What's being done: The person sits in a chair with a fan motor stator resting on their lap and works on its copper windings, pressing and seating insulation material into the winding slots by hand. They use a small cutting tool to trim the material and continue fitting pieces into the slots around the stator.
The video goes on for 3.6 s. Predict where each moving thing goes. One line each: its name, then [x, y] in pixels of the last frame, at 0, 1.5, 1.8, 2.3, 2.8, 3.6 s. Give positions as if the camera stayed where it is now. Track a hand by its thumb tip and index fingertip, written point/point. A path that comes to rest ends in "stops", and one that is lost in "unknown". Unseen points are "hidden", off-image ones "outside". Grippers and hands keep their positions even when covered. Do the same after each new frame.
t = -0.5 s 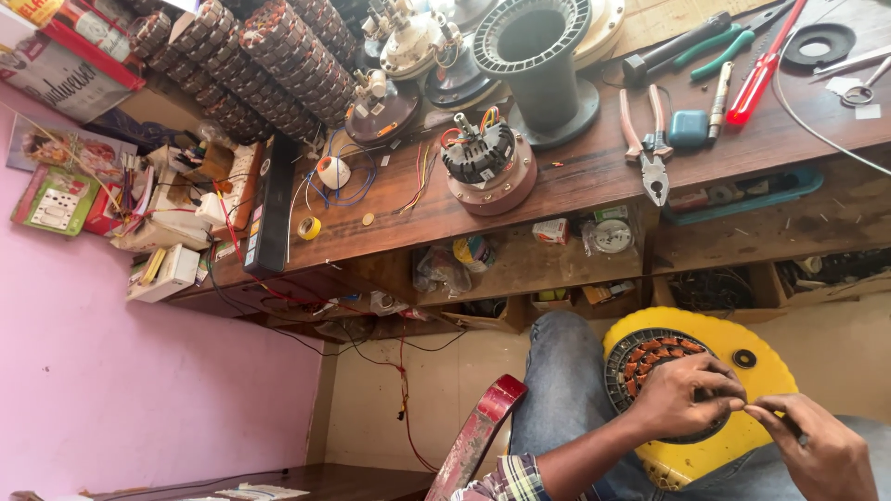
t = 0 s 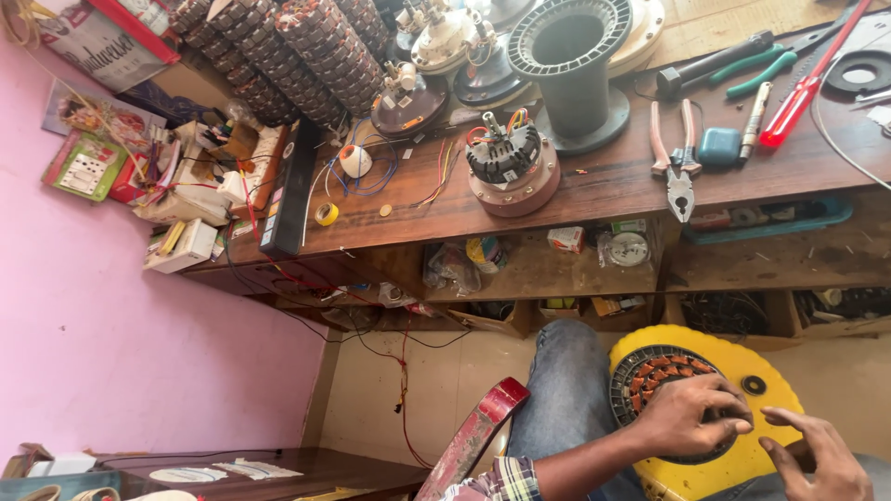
right hand: [750, 420]/[757, 382] [746, 383]/[731, 390] [740, 395]/[746, 363] [748, 409]/[744, 389] [737, 394]/[751, 353] [756, 393]/[757, 374]

